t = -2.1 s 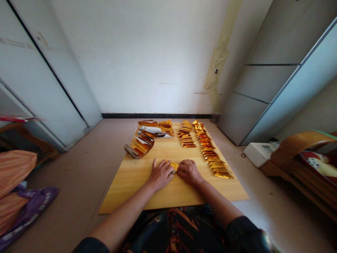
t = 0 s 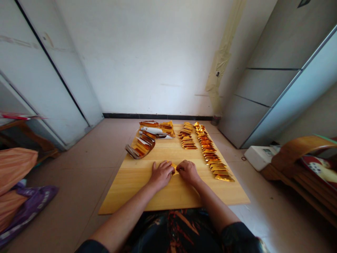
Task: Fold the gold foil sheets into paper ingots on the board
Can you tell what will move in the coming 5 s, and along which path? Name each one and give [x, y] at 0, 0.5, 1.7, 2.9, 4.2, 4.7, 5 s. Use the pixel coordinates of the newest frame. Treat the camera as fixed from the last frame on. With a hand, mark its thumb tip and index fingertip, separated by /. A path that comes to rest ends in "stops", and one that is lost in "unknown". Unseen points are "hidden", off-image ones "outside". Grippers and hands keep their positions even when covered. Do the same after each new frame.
left hand: [169, 174]/[174, 173] [170, 173]/[171, 174] [163, 179]/[169, 177] [167, 176]/[169, 177] [163, 180]/[166, 181] [162, 181]/[170, 176] [162, 182]/[170, 177]
right hand: [181, 169]/[177, 170] [174, 176]/[170, 177] [173, 179]/[172, 178] [170, 175]/[171, 175] [171, 170]/[171, 170] stops

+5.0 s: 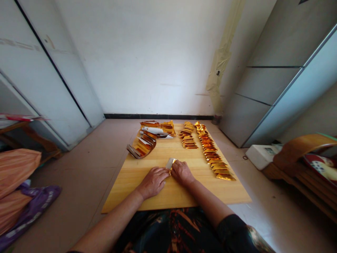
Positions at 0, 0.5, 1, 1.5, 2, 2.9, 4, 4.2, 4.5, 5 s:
left hand: [164, 181]/[171, 176] [165, 180]/[171, 177] [165, 179]/[171, 176] [165, 179]/[171, 176] [165, 179]/[171, 177] [164, 169]/[166, 171] stops
right hand: [172, 169]/[172, 170] [174, 169]/[174, 170] [175, 171]/[173, 171] [178, 171]/[175, 170] [176, 169]/[174, 167] [174, 173]/[174, 176] [171, 176]/[172, 179] [173, 172]/[173, 175] stops

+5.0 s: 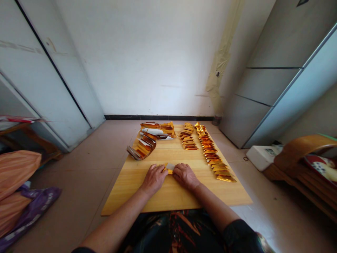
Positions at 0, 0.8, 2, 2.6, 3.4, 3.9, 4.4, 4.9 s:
right hand: [174, 174]/[174, 175] [174, 171]/[175, 173] [174, 169]/[175, 170] [176, 170]/[175, 170] [176, 171]/[174, 170] [180, 170]/[175, 168] [174, 173]/[169, 173] [171, 174]/[170, 173]

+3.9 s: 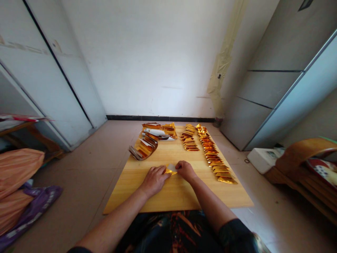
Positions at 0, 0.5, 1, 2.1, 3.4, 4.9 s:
right hand: [181, 170]/[176, 169] [175, 174]/[170, 173] [172, 175]/[170, 173] [173, 170]/[173, 168] [170, 180]/[168, 171] [169, 176]/[169, 174]

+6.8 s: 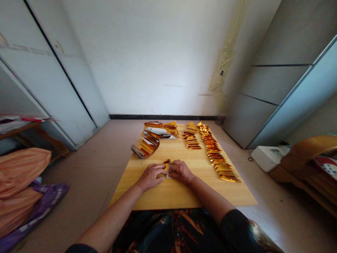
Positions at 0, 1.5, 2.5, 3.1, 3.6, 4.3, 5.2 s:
right hand: [169, 175]/[169, 173] [168, 174]/[167, 174] [169, 170]/[170, 173] [170, 170]/[170, 172] [170, 170]/[170, 171] [176, 168]/[171, 164] [171, 170]/[170, 170]

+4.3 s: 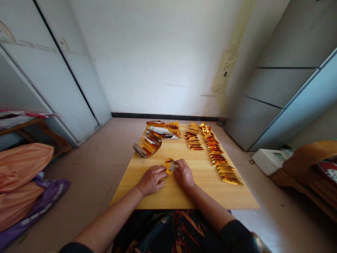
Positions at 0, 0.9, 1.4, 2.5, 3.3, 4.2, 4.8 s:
gold foil sheet: [170, 167] [168, 167] [168, 167] [171, 167] [171, 168] [176, 161] [176, 161]
left hand: [162, 180]/[169, 176] [160, 180]/[167, 175] [159, 181]/[169, 176] [173, 186]/[178, 176] [164, 169]/[172, 169] [171, 164]/[175, 162] [170, 162]/[175, 159]
right hand: [177, 168]/[173, 164] [172, 170]/[172, 170] [171, 173]/[171, 170] [177, 170]/[175, 171] [174, 171]/[174, 173] [180, 164]/[180, 165] [183, 161]/[182, 163]

